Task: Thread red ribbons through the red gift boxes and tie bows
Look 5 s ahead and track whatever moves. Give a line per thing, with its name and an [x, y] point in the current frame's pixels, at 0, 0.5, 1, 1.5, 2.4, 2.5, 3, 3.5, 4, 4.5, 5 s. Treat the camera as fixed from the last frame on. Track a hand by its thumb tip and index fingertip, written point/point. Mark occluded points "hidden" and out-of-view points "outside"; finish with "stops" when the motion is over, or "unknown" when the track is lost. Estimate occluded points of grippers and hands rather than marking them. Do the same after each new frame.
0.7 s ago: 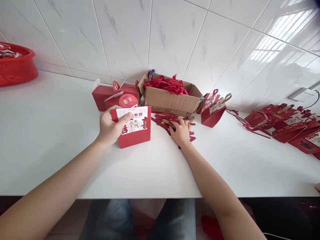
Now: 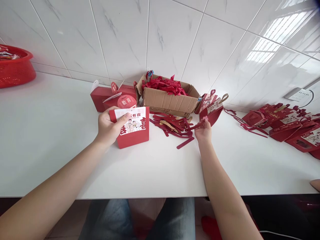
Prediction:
red gift box with white illustrated panel: [133, 127] [132, 128] [132, 128] [132, 127] [131, 128] [131, 128] [130, 128] [130, 129] [130, 130] [130, 130] [131, 133]
dark red ribbon strap with gold stud: hidden hidden hidden [170, 115] [158, 106] [153, 113] [145, 131] [131, 124] [125, 130] [128, 136] [132, 139]
left hand: [130, 115]/[124, 117] [131, 115]/[124, 117] [130, 115]/[125, 119] [130, 116]/[125, 119] [131, 116]/[127, 118] [131, 116]/[127, 118] [131, 116]/[127, 118] [132, 116]/[128, 117] [132, 117]/[129, 119] [132, 117]/[128, 119] [135, 120]/[132, 120]
right hand: [204, 118]/[204, 119] [200, 120]/[204, 120] [168, 114]/[172, 115] [169, 115]/[169, 114] [171, 100]/[170, 100] [172, 99]/[170, 101] [170, 109]/[171, 111] [160, 113]/[163, 117] [153, 119]/[155, 124] [153, 123]/[157, 127] [145, 119]/[141, 125]

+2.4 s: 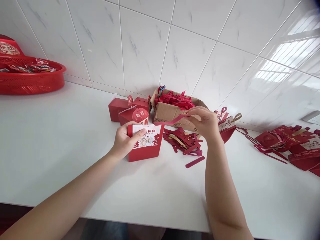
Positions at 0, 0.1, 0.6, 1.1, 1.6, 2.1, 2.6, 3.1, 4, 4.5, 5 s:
red gift box with white illustrated panel: [146, 142] [145, 142] [145, 142] [144, 143] [144, 144] [144, 144] [145, 147] [147, 149] [150, 149] stops
dark red ribbon strap with gold stud: [173, 121] [169, 130] [164, 151] [150, 141] [142, 145] [143, 152] [146, 155] [140, 157] [139, 154] stops
left hand: [147, 130]/[142, 132] [147, 130]/[142, 131] [147, 130]/[142, 132] [148, 130]/[143, 130] [148, 131]/[144, 132] [148, 131]/[143, 133] [151, 134]/[147, 133] [149, 137]/[149, 136] [152, 136]/[152, 132] [152, 135]/[151, 129] [152, 136]/[150, 134]
right hand: [187, 117]/[185, 117] [189, 118]/[188, 119] [191, 130]/[194, 134] [179, 132]/[182, 137] [169, 136]/[173, 142] [169, 140]/[174, 146] [161, 135]/[156, 140] [161, 135]/[156, 141] [161, 137]/[160, 138] stops

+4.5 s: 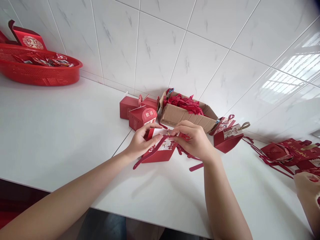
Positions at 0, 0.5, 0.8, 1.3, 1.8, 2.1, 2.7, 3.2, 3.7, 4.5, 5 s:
red gift box with white illustrated panel: [159, 148] [159, 148] [160, 149] [160, 150] [161, 150] [160, 151] [159, 150] [160, 151] [158, 150] [157, 150] [169, 136]
dark red ribbon strap with gold stud: [150, 153] [151, 151] [150, 151] [150, 151] [154, 156] [153, 154] [153, 157] [152, 157] [150, 149] [149, 143] [195, 114]
left hand: [163, 135]/[161, 129] [163, 136]/[160, 133] [163, 136]/[159, 136] [163, 138]/[159, 136] [164, 140]/[161, 137] [163, 140]/[161, 137] [163, 140]/[161, 137] [163, 140]/[162, 138] [163, 139]/[162, 136] [164, 139]/[161, 137] [169, 128]/[164, 125]
right hand: [172, 137]/[171, 138] [173, 136]/[172, 138] [173, 136]/[171, 137] [172, 137]/[171, 139] [175, 138]/[171, 144] [176, 138]/[171, 145] [177, 138]/[172, 148] [175, 140]/[170, 150] [175, 137]/[172, 142] [171, 139]/[169, 142] [205, 122]/[204, 121]

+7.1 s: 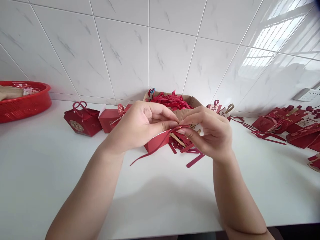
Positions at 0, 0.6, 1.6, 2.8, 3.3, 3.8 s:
dark red ribbon strap with gold stud: [157, 147] [160, 143] [155, 138] [158, 135] stops
left hand: [181, 122]/[181, 124] [178, 121]/[181, 126] [163, 117]/[167, 119] [157, 123]/[159, 118] [155, 123]/[156, 115] [154, 123]/[150, 114]
right hand: [180, 128]/[183, 130] [182, 126]/[183, 127] [186, 129]/[176, 138] [168, 129]/[167, 129] stops

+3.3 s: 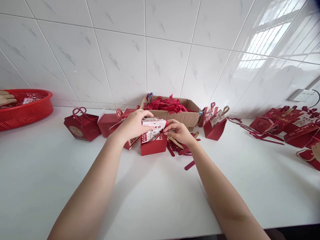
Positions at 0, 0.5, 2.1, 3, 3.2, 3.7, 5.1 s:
red gift box with white illustrated panel: [154, 137] [153, 136] [152, 136] [152, 136] [151, 136] [155, 138] [164, 137]
dark red ribbon strap with gold stud: [154, 137] [154, 136] [155, 134] [155, 138] [153, 142] [149, 129] [152, 123]
right hand: [164, 133]/[163, 133] [164, 133]/[163, 133] [165, 130]/[163, 131] [165, 132]/[163, 132] [163, 133]/[162, 133] [159, 129]/[158, 128] [171, 120]/[174, 121]

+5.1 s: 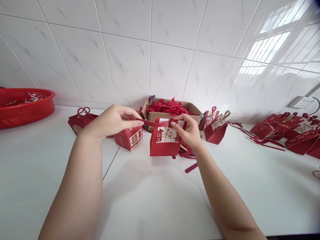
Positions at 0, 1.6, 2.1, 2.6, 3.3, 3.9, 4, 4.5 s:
red gift box with white illustrated panel: [166, 139] [159, 139] [161, 139] [164, 141] [164, 137] [161, 143] [161, 143] [159, 140]
dark red ribbon strap with gold stud: [154, 124] [152, 124] [152, 125] [156, 125] [160, 122] [159, 120] [159, 120] [162, 117]
right hand: [172, 122]/[175, 123] [164, 135]/[162, 138] [166, 134]/[166, 136] [166, 129]/[164, 122] [171, 124]/[167, 124] [171, 125]/[165, 124] [171, 125]/[165, 124] [166, 125]/[167, 122]

